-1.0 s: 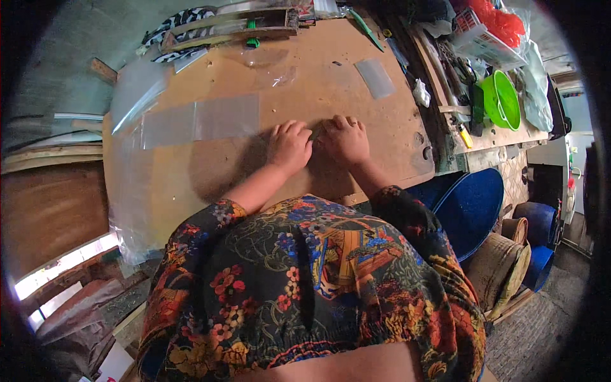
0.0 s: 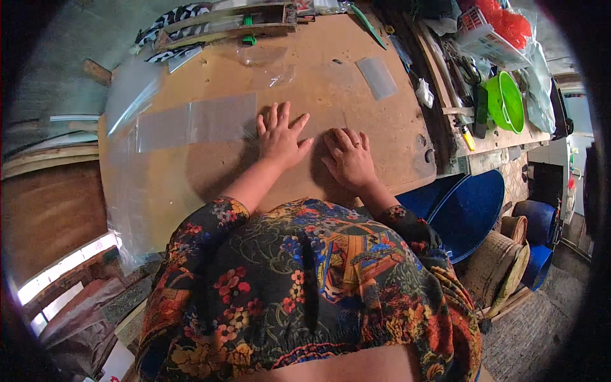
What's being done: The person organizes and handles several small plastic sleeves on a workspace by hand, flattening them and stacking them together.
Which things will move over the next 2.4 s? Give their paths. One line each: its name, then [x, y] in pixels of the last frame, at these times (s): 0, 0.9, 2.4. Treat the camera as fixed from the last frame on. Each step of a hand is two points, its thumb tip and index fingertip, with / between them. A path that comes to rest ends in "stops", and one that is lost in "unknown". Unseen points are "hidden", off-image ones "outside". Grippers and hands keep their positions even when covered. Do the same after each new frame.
right hand: [327, 159]/[329, 137] [330, 155]/[329, 135] [427, 151]/[429, 150]

